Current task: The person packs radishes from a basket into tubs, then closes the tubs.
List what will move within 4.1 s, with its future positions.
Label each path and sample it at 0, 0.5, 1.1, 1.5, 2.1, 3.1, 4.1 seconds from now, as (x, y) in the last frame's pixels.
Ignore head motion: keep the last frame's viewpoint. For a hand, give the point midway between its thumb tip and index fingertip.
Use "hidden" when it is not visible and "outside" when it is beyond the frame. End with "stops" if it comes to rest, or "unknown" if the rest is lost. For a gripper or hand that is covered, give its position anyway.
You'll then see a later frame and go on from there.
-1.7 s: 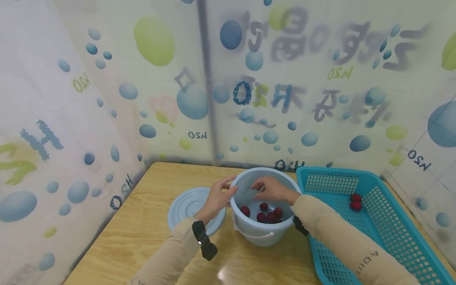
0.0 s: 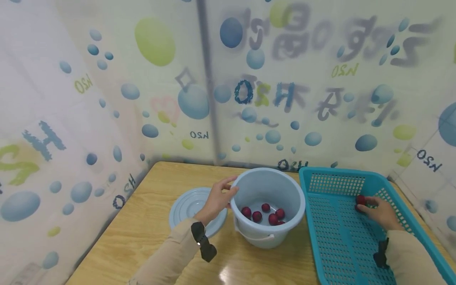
red radish: (361, 207) (361, 207) (360, 208) (357, 207) (342, 187) (280, 175) (250, 189)
right hand: (359, 202) (359, 205) (357, 208) (355, 207) (337, 185) (275, 174) (244, 189)

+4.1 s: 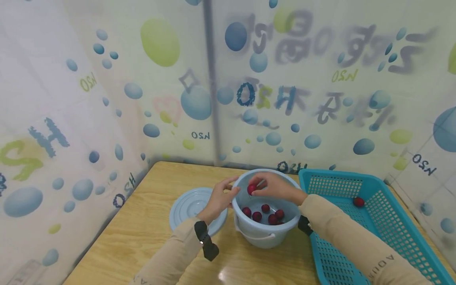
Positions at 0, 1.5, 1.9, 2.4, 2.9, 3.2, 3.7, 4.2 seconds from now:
red radish: (252, 188) (244, 210) stops
right hand: (246, 189) (258, 191) (276, 180) (327, 169) (355, 183) (357, 191) (358, 199) (355, 201)

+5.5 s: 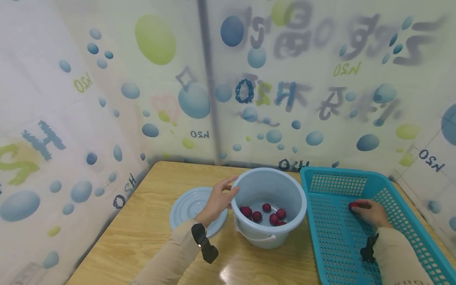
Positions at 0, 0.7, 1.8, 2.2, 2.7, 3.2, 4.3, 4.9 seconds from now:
red radish: (354, 207) (350, 183) (274, 172) (256, 184) (250, 191) (254, 196) (253, 206) (253, 206)
left hand: (235, 182) (235, 182) (235, 182) (235, 182) (235, 182) (235, 182) (234, 181) (212, 180)
right hand: (353, 207) (346, 182) (271, 172) (252, 183) (246, 190) (249, 195) (252, 178) (238, 173)

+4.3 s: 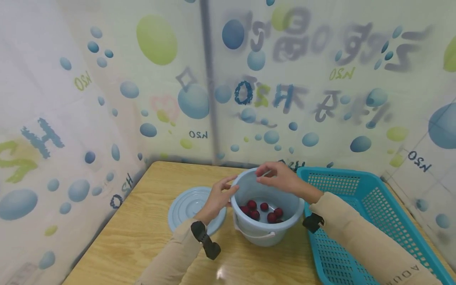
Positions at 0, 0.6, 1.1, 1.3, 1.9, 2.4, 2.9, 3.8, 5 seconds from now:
light blue round lid: (195, 210) (195, 210) (195, 210) (195, 210) (197, 212) (197, 213) (197, 212) (194, 214) (168, 202)
left hand: (234, 181) (212, 179) (182, 195) (177, 197) (173, 204) (170, 207) (168, 208) (162, 208) (137, 190)
right hand: (252, 177) (240, 172) (194, 189) (188, 199) (203, 204) (215, 205) (219, 209) (217, 210) (200, 199)

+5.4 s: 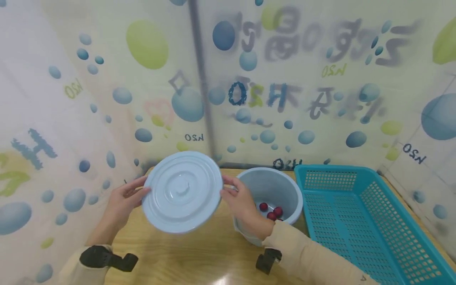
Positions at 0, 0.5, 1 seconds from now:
light blue round lid: (182, 192) (236, 182) (260, 189)
left hand: (147, 182) (198, 174) (221, 180)
right hand: (218, 182) (268, 173) (290, 180)

